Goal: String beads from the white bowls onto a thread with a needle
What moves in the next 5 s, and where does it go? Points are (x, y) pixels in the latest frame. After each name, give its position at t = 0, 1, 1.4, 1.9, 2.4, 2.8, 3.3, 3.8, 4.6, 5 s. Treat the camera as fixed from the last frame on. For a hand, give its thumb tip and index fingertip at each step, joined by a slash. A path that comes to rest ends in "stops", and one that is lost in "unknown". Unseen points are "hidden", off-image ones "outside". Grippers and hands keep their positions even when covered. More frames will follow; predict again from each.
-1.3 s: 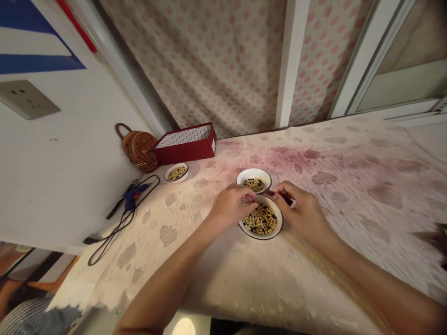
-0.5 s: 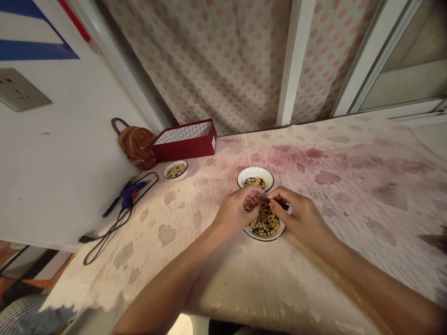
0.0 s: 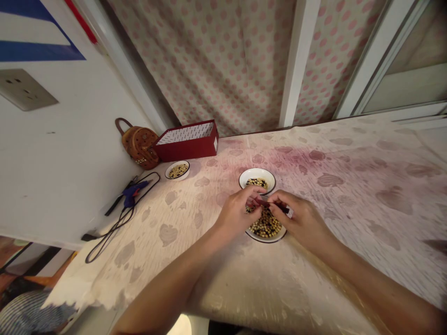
slim dark red hand tool: (275, 206) (280, 201) (279, 203) (275, 206) (276, 206) (281, 199) (280, 201) (275, 206) (279, 199) (284, 195)
left hand: (260, 208)/(267, 194) (262, 220)/(263, 215) (259, 211)/(262, 211) (259, 210)/(261, 207) (257, 206)/(261, 204) (255, 199)/(258, 195) (259, 215)/(260, 215) (258, 208)/(261, 206) (254, 194)/(257, 189) (265, 218)/(264, 216)
right hand: (272, 205)/(270, 209) (278, 200)/(275, 202) (276, 202)/(273, 205) (272, 205)/(270, 210) (273, 205)/(271, 208) (279, 198)/(276, 201) (278, 201)/(275, 203) (272, 206)/(271, 210) (278, 200)/(274, 202) (282, 194)/(281, 199)

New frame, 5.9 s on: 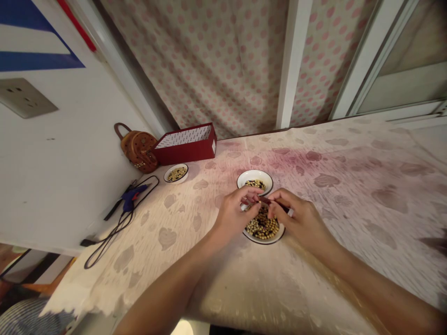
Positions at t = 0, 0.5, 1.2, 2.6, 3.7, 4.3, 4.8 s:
left hand: (258, 204)/(264, 193) (257, 205)/(264, 193) (257, 206)/(266, 194) (262, 203)/(260, 192) (251, 183)/(255, 174) (255, 225)/(257, 220) (259, 220)/(265, 213)
right hand: (271, 204)/(269, 206) (271, 204)/(269, 208) (271, 205)/(270, 208) (271, 204)/(270, 203) (275, 200)/(275, 201) stops

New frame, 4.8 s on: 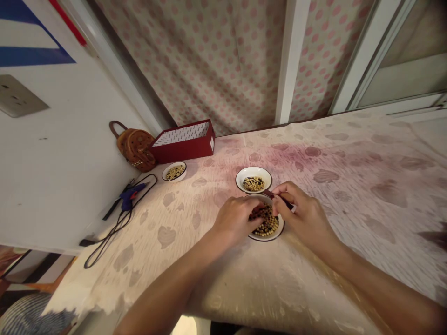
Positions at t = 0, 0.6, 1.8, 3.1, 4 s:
slim dark red hand tool: (278, 198) (275, 200) (270, 205) (280, 196) (278, 197)
left hand: (258, 217)/(264, 210) (262, 205)/(261, 198) (260, 203)/(257, 194) (255, 186)/(256, 181) (259, 218)/(267, 211)
right hand: (275, 198)/(274, 197) (272, 200)/(271, 200) (268, 205)/(265, 203) (275, 195)/(275, 193) (276, 197)/(274, 194)

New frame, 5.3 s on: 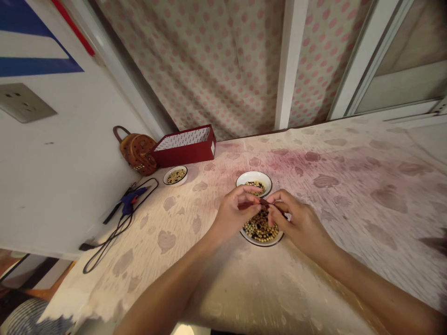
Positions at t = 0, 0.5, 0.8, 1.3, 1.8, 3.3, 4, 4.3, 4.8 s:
slim dark red hand tool: (273, 207) (280, 201) (281, 199) (277, 200) (273, 207) (280, 201) (273, 206) stops
left hand: (263, 207)/(261, 193) (251, 193)/(256, 184) (263, 225)/(269, 214) (265, 213)/(266, 202) (264, 208)/(261, 196) (264, 226)/(272, 218) (263, 207)/(260, 197) stops
right hand: (269, 207)/(268, 207) (277, 200)/(275, 199) (278, 197)/(278, 196) (276, 200)/(275, 200) (272, 207)/(268, 206) (278, 203)/(277, 198) (272, 207)/(270, 205) stops

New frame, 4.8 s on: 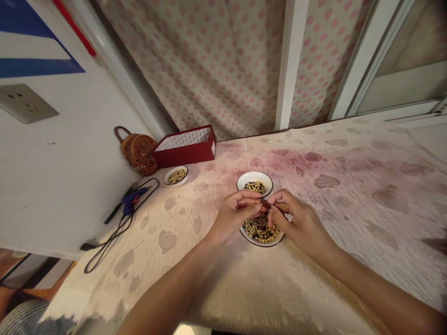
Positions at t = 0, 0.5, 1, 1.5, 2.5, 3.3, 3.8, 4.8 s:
slim dark red hand tool: (273, 207) (280, 201) (281, 200) (279, 202) (273, 208) (277, 205) (281, 201) (277, 205)
left hand: (266, 207)/(260, 197) (259, 195)/(257, 189) (263, 219)/(269, 215) (262, 217)/(269, 211) (264, 206)/(260, 195) (261, 199)/(258, 193) (249, 202)/(253, 196) (263, 214)/(263, 206)
right hand: (271, 209)/(270, 208) (277, 202)/(276, 199) (280, 202)/(279, 198) (278, 203)/(277, 199) (270, 209)/(268, 207) (274, 204)/(274, 202) (279, 201)/(278, 198) (275, 204)/(274, 202)

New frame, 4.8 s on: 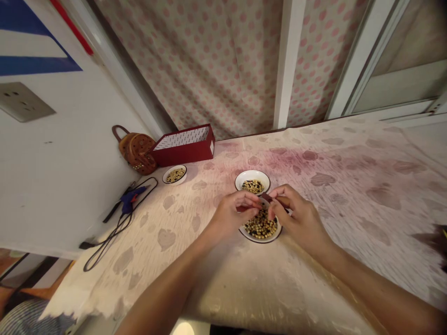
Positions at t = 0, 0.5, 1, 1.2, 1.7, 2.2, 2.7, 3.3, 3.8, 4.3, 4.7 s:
slim dark red hand tool: (274, 202) (267, 207) (267, 208) (267, 208) (267, 208) (270, 205) (279, 199) (276, 201) (270, 205) stops
left hand: (260, 211)/(260, 203) (258, 208)/(255, 197) (258, 209)/(256, 198) (258, 208)/(255, 198) (258, 209)/(256, 198) (254, 199)/(252, 192) (254, 201)/(259, 198) (258, 214)/(265, 209) (261, 206)/(257, 197) stops
right hand: (271, 202)/(270, 200) (266, 208)/(259, 202) (264, 209)/(258, 204) (265, 209)/(258, 204) (266, 209)/(259, 204) (269, 206)/(262, 201) (276, 199)/(271, 193) (274, 202)/(268, 195) (269, 206)/(262, 201) stops

